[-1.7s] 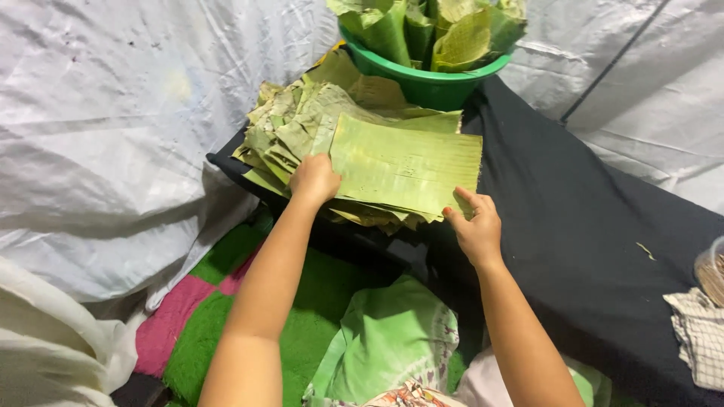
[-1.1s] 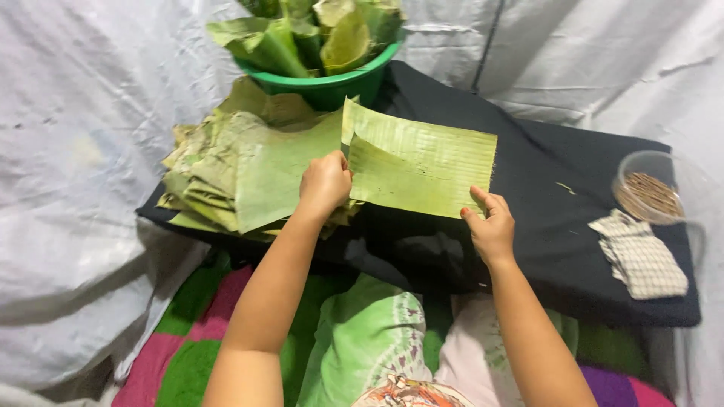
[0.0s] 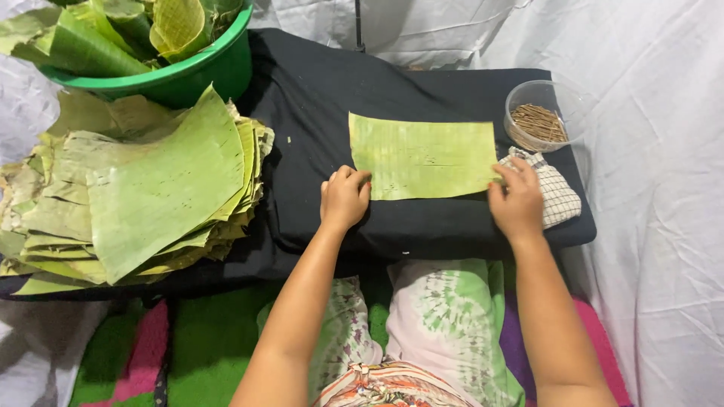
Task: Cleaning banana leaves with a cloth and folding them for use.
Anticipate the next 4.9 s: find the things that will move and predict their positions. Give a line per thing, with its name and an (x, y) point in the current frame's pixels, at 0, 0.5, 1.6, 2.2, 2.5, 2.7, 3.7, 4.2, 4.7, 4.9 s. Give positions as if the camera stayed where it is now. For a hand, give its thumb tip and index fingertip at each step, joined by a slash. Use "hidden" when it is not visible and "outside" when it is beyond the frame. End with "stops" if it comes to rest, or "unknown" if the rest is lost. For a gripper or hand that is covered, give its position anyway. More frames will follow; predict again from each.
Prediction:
white checkered cloth: (546, 189) (532, 174) (396, 158) (455, 152) (454, 152) (438, 137) (448, 130) (446, 116) (415, 143) (440, 140)
right hand: (493, 186)/(495, 168) (513, 188)/(521, 173) (394, 176)/(395, 155) (454, 166)/(459, 155) (456, 165)/(462, 157) (438, 152)/(443, 147) (448, 149)/(450, 133) (453, 138)/(444, 121) (417, 165)/(418, 146) (442, 163)/(444, 143)

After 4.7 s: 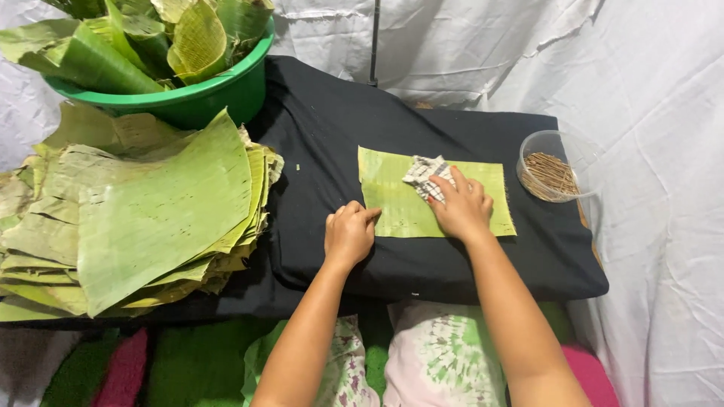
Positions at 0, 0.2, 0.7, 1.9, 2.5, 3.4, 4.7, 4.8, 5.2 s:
white checkered cloth: (429, 177) (454, 177) (441, 179) (476, 198) (406, 203) (443, 184) (414, 203) (406, 200) (365, 194)
left hand: (370, 221)/(378, 214) (369, 220)/(378, 213) (369, 221)/(377, 215) (368, 220)/(377, 214) (370, 219)/(377, 212) (368, 220)/(376, 215) (471, 237)/(471, 215) (461, 233)/(464, 209) (401, 225)/(405, 204)
right hand: (431, 200)/(432, 181) (456, 201)/(458, 180) (453, 203)/(446, 183) (479, 214)/(483, 201) (407, 229)/(411, 205) (445, 205)/(455, 184) (502, 228)/(498, 217) (502, 229)/(497, 219) (500, 230)/(494, 222)

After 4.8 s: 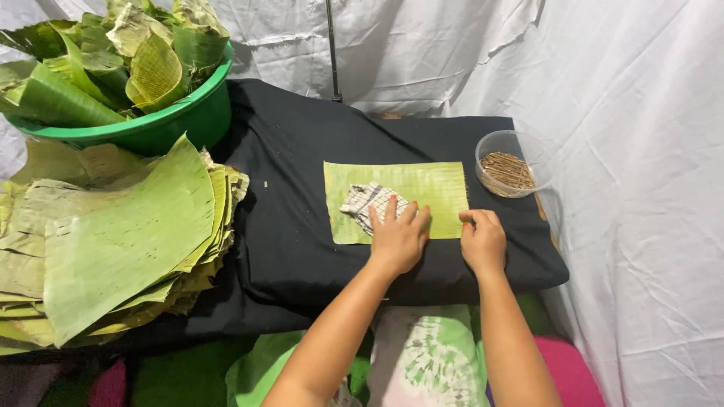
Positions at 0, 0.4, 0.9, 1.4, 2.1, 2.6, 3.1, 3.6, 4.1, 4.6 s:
white checkered cloth: (371, 207) (332, 205) (373, 196) (382, 190) (336, 177) (380, 182) (336, 175) (371, 177) (378, 204) (334, 205)
left hand: (425, 234)/(427, 211) (370, 232)/(372, 212) (390, 218)/(390, 192) (416, 217)/(410, 199) (361, 192)/(354, 176) (419, 213)/(410, 195) (368, 201)/(358, 183) (402, 204)/(389, 185) (408, 233)/(401, 210) (362, 228)/(357, 210)

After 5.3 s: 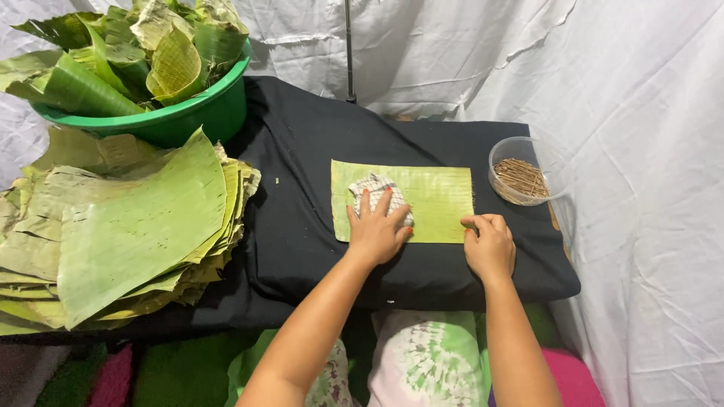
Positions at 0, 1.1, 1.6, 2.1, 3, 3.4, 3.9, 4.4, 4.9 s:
white checkered cloth: (378, 199) (313, 184) (312, 192) (323, 189) (393, 190) (337, 188) (303, 184) (291, 196) (291, 196)
left hand: (407, 230)/(406, 211) (340, 205)/(339, 186) (341, 217)/(337, 199) (347, 213)/(347, 196) (405, 226)/(408, 206) (353, 220)/(352, 202) (319, 209)/(321, 194) (342, 236)/(343, 217) (350, 230)/(352, 228)
right hand: (470, 235)/(462, 226) (471, 235)/(465, 227) (468, 235)/(482, 215) (477, 229)/(494, 210) (481, 223)/(497, 204) (481, 226)/(495, 206) (482, 227)/(498, 208) (481, 225)/(498, 207) (494, 219)/(494, 208)

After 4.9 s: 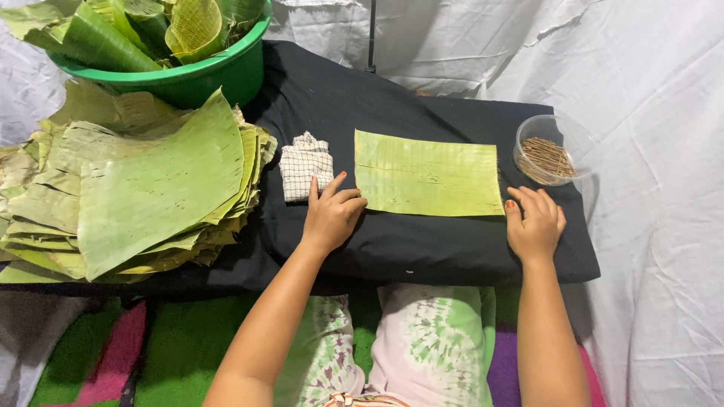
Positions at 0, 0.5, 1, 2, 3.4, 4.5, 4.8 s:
rectangular banana leaf piece: (428, 175) (421, 178) (421, 179) (420, 198) (417, 173) stops
white checkered cloth: (307, 168) (307, 168) (307, 168) (307, 168) (307, 168) (315, 140) (392, 154)
left hand: (362, 204)/(364, 203) (361, 210)/(364, 201) (360, 210)/(362, 200) (352, 199)/(353, 199) (359, 134)/(360, 127) (323, 159)/(319, 138) (398, 172)/(400, 154)
right hand: (509, 202)/(509, 191) (489, 222)/(493, 206) (490, 220)/(493, 207) (511, 220)/(509, 217) (483, 172)/(484, 149) (476, 202)/(473, 186) (476, 203)/(474, 186)

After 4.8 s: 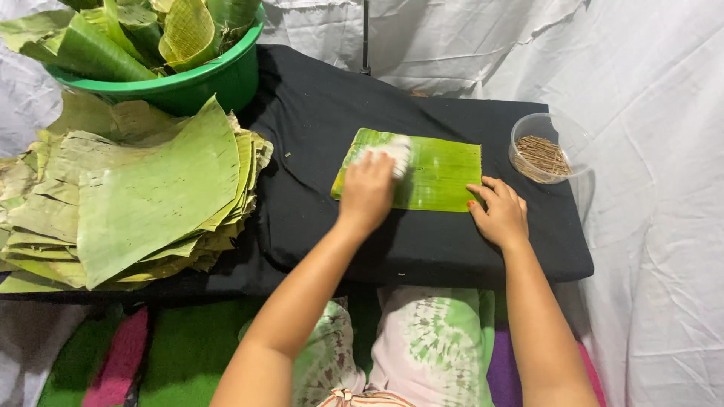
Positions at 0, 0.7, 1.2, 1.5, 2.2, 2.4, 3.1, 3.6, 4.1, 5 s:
white checkered cloth: (385, 157) (384, 173) (351, 175) (359, 162) (384, 154) (355, 154) (421, 151) (389, 141) (374, 133) (346, 161)
left hand: (391, 175)/(392, 157) (412, 195)/(411, 179) (376, 195)/(374, 180) (383, 173)/(381, 158) (404, 174)/(404, 161) (377, 168)/(374, 163) (447, 174)/(445, 156) (411, 160)/(411, 146) (389, 149)/(393, 139) (369, 182)/(367, 165)

